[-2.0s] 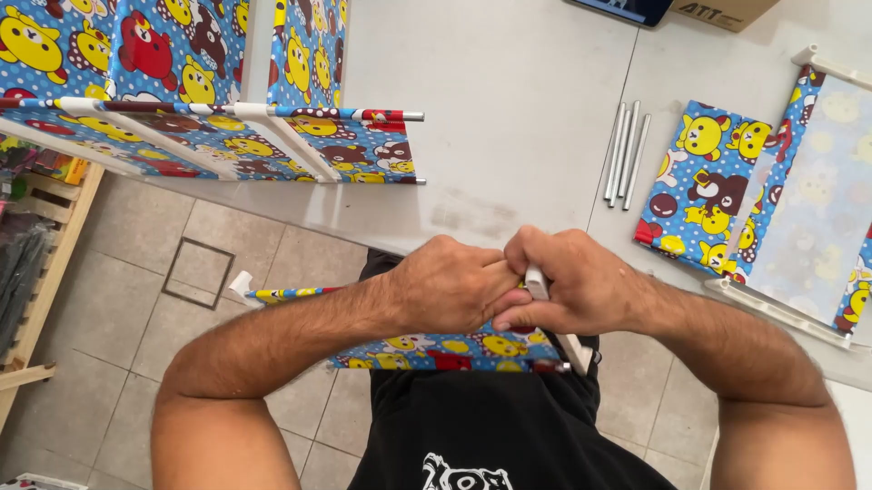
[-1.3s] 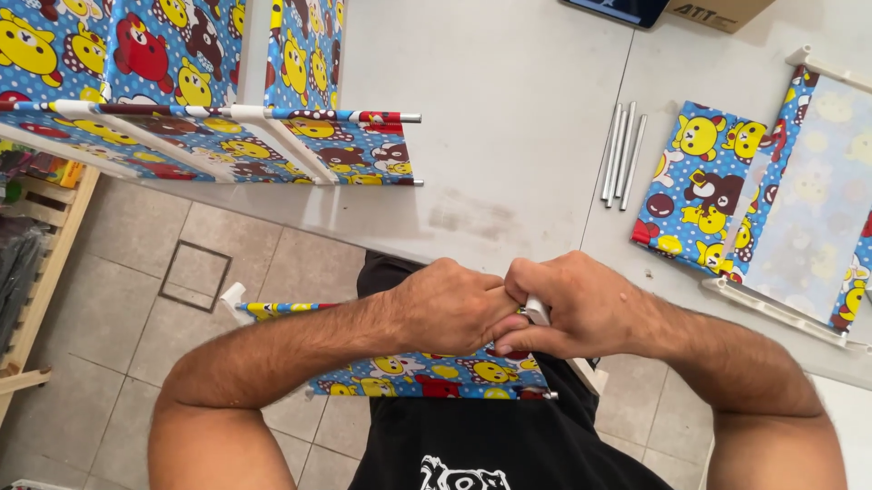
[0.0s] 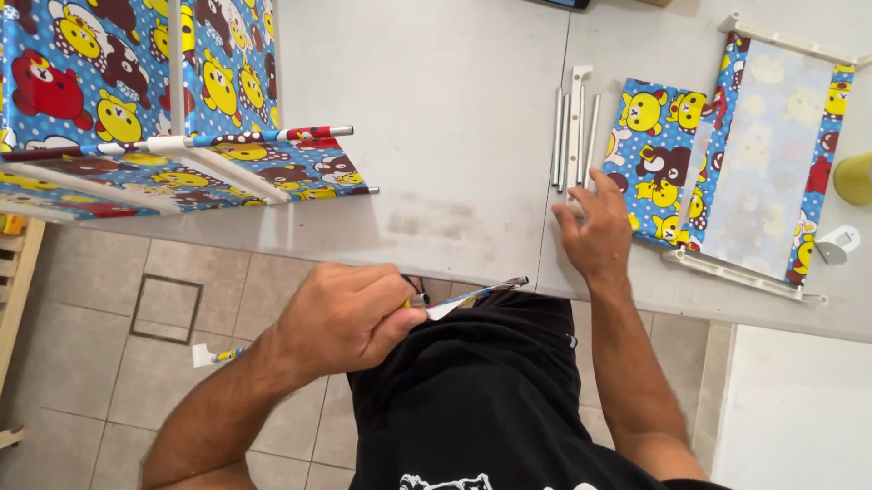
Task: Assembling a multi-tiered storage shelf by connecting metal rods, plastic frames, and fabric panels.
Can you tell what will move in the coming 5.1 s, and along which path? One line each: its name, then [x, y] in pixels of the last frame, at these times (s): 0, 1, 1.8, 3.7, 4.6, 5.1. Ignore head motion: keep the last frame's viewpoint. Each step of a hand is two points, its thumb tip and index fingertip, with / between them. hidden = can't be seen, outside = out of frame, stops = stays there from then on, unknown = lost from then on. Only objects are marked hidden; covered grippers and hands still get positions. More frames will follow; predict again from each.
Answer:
large cartoon-print fabric panel: [433, 310] [546, 285] [511, 285] hidden [753, 147] [753, 147]
white plastic frame bar: [204, 355] [409, 293] [374, 266] [347, 282] [435, 249] [443, 274]
long metal rod: hidden [545, 264] [533, 241] [475, 206] [608, 269] [641, 273]
long metal rod: hidden hidden [516, 342] [515, 351] [566, 348] [561, 301]
left hand: [418, 314]/[403, 311] [378, 300]/[364, 271] [376, 263]/[386, 269] [335, 271]/[354, 283] [435, 267]/[445, 277] [472, 271]/[471, 218]
right hand: [556, 202]/[571, 193] [653, 293]/[652, 284] [685, 257]/[703, 243] unknown

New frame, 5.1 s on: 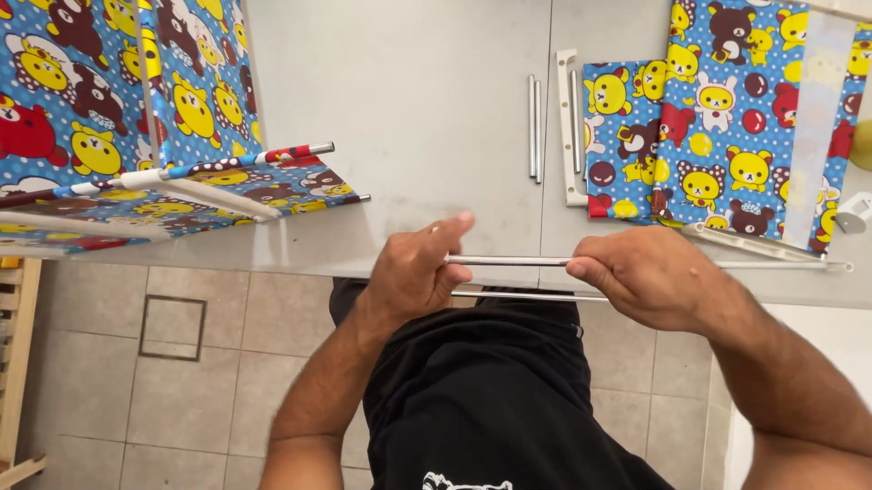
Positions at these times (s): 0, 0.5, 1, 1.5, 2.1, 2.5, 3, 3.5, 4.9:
white plastic frame bar: [433, 279] [430, 292] [415, 316] [421, 327] [424, 329] [428, 327] [426, 319] [434, 306] [436, 285]
long metal rod: [640, 263] [647, 245] [607, 293] [583, 305] [580, 323] [613, 314] [612, 323] [582, 329] [569, 156]
long metal rod: [559, 298] [551, 329] [532, 344] [526, 372] [529, 377] [532, 377] [532, 377] [537, 376] [551, 355]
left hand: [463, 274]/[458, 219] [433, 224]/[449, 231] [446, 256]/[452, 266] [457, 254]/[462, 270] [467, 265]/[470, 278] [467, 265]/[474, 277] [472, 268]/[480, 270] [474, 276]/[481, 275] [438, 327]/[432, 332]
right hand: [573, 265]/[609, 280] [558, 251]/[585, 255] [556, 291]/[590, 306] [576, 297]/[608, 323] [580, 320]/[602, 346] [584, 312]/[607, 331] [586, 322]/[613, 339] [595, 320]/[610, 358] [536, 287]/[525, 267]

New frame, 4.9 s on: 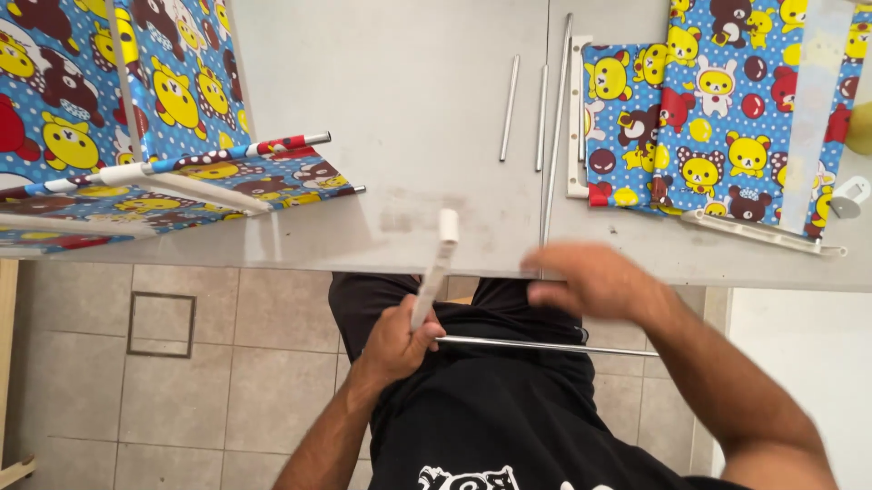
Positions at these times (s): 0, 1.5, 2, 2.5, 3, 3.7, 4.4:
white plastic frame bar: [433, 279] [439, 91] [544, 111] [555, 101] stops
long metal rod: [552, 347] [573, 180] [571, 146] [580, 144] stops
short metal rod: [510, 109] [510, 109] [560, 106] [570, 106] [570, 106] [570, 106] hidden
short metal rod: [541, 118] [541, 118] [563, 117] [575, 113] [575, 113] [575, 113] hidden
left hand: [439, 324]/[432, 328] [440, 146]/[432, 116] [551, 153]/[546, 124] [588, 165]/[577, 120] [587, 157]/[575, 113] [568, 180]/[563, 123] [236, 241]/[228, 218]
right hand: [538, 281]/[525, 261] [564, 195]/[587, 163] [558, 153]/[578, 134] [645, 204]/[685, 181] [670, 209]/[707, 190] [687, 221]/[723, 193] [342, 236]/[337, 208]

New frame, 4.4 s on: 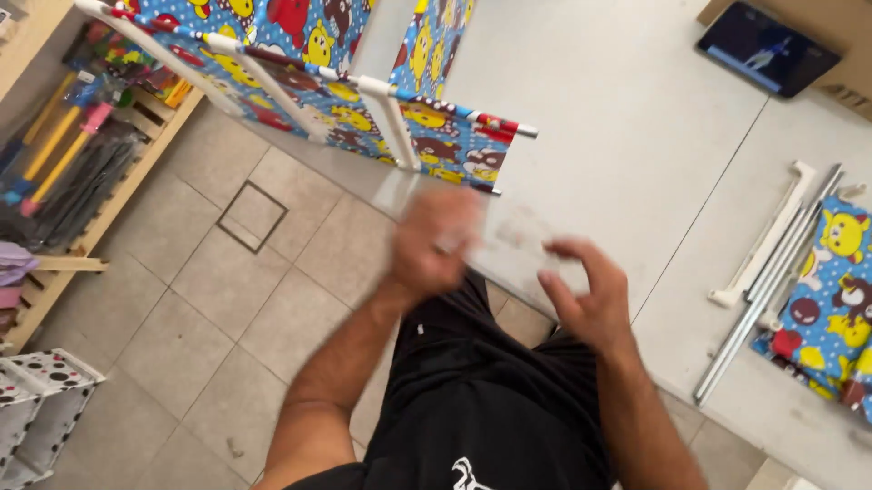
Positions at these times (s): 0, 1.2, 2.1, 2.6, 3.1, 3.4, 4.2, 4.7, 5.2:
cartoon-print tiered shelf: [307, 61] [348, 48] [319, 50] [321, 56] [347, 83] [345, 77] [352, 66] [355, 59] [359, 62]
small cartoon-print fabric panel: [456, 144] [485, 176] [670, 232] [678, 229] stops
short metal rod: hidden [505, 150] [474, 135] [505, 148] [573, 184] [571, 182] [566, 185] stops
short metal rod: hidden hidden [483, 198] [495, 204] [507, 220] [510, 218] [516, 218] [524, 218] [527, 224]
left hand: [477, 238]/[483, 215] [441, 137]/[440, 114] [411, 123]/[411, 102] [444, 134]/[439, 121] [495, 165]/[491, 155] [499, 162]/[482, 162] [512, 174]/[491, 159] [508, 176]/[490, 158] [507, 182]/[490, 161]
right hand: [544, 272]/[553, 244] [522, 185]/[524, 178] [686, 232]/[692, 237] [716, 207]/[778, 194] [513, 177]/[525, 183] [519, 170]/[543, 188] [536, 176]/[555, 211] [533, 179]/[562, 185] [526, 173]/[566, 217]

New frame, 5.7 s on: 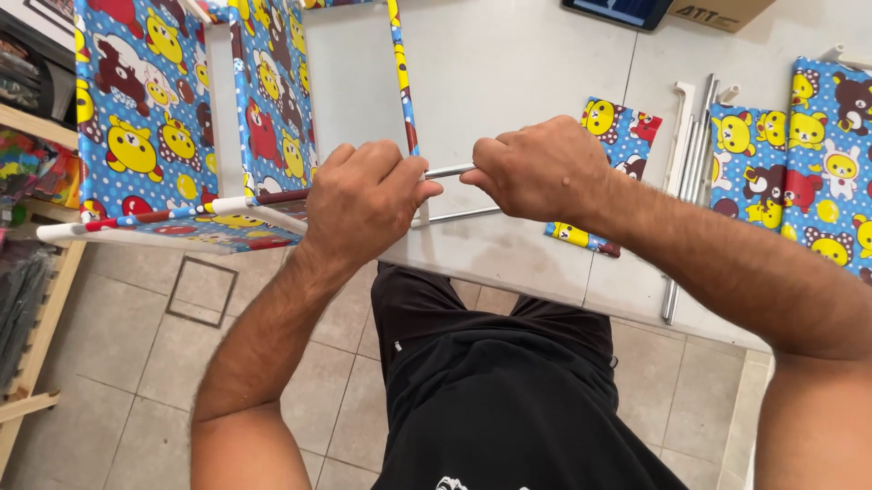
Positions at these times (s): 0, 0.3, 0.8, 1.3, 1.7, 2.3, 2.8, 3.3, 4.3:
cartoon-print tiered shelf: [256, 122] [265, 122] [249, 117] [230, 103] [245, 122] [231, 114] [221, 109] [336, 67] [188, 139]
short metal rod: [496, 166] [509, 170] [520, 144] [532, 120] [538, 151] [539, 134] [537, 139] [747, 116] hidden
short metal rod: [471, 215] [479, 218] [490, 221] [493, 235] [502, 240] [503, 251] [503, 261] [495, 254] [463, 225]
small cartoon-print fabric panel: hidden hidden outside outside outside outside outside outside [441, 13]
left hand: [437, 183]/[418, 163] [442, 186]/[425, 170] [452, 161]/[428, 153] [462, 139]/[437, 135] [465, 171]/[441, 166] [473, 155]/[444, 151] [452, 154]/[425, 154] [403, 155]/[367, 147] outside
right hand: [465, 169]/[498, 169] [459, 161]/[508, 198] [464, 147]/[518, 159] [478, 142]/[523, 132] [471, 150]/[549, 178] [494, 158]/[530, 140] [530, 136]/[559, 134] [724, 110]/[730, 116] [466, 233]/[498, 225]

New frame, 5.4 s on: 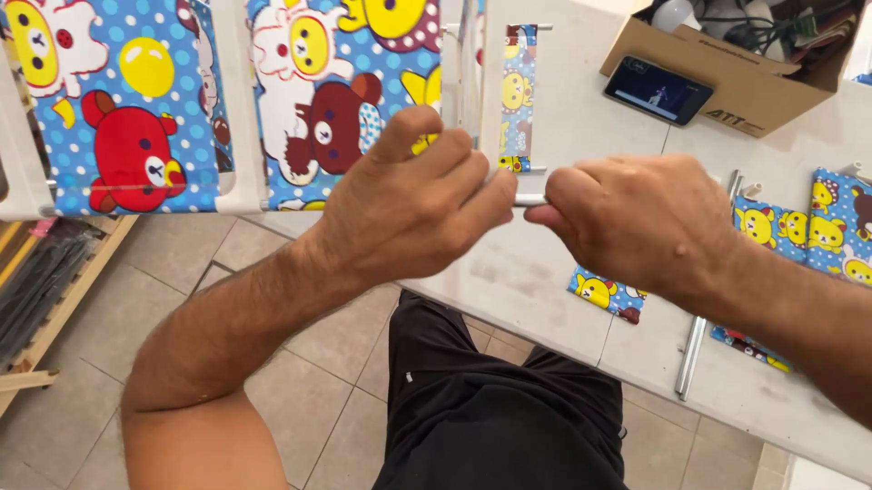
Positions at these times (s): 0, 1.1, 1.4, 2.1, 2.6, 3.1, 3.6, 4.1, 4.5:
cartoon-print tiered shelf: [252, 109] [451, 102] [451, 102] [382, 112] [370, 116] [394, 132] [427, 119] [425, 118] [438, 120]
short metal rod: [579, 200] [731, 226] hidden hidden hidden hidden hidden hidden hidden
small cartoon-print fabric panel: [516, 98] [517, 182] [517, 182] [503, 187] [502, 210] [507, 218] [517, 212] [532, 214] [552, 216]
left hand: [499, 170]/[478, 188] [400, 121]/[370, 73] [447, 245]/[436, 218] [353, 155]/[340, 154] [324, 117]/[311, 122] [357, 106]/[333, 90] [452, 178]/[413, 181] [451, 180]/[410, 182] [448, 183]/[405, 184]
right hand: [531, 209]/[584, 207] [705, 212]/[725, 207] [573, 274]/[576, 250] [503, 258]/[497, 242] [549, 221]/[544, 214] [545, 216]/[575, 173] [539, 222]/[540, 221] [558, 222]/[552, 215] [578, 225]/[575, 220]

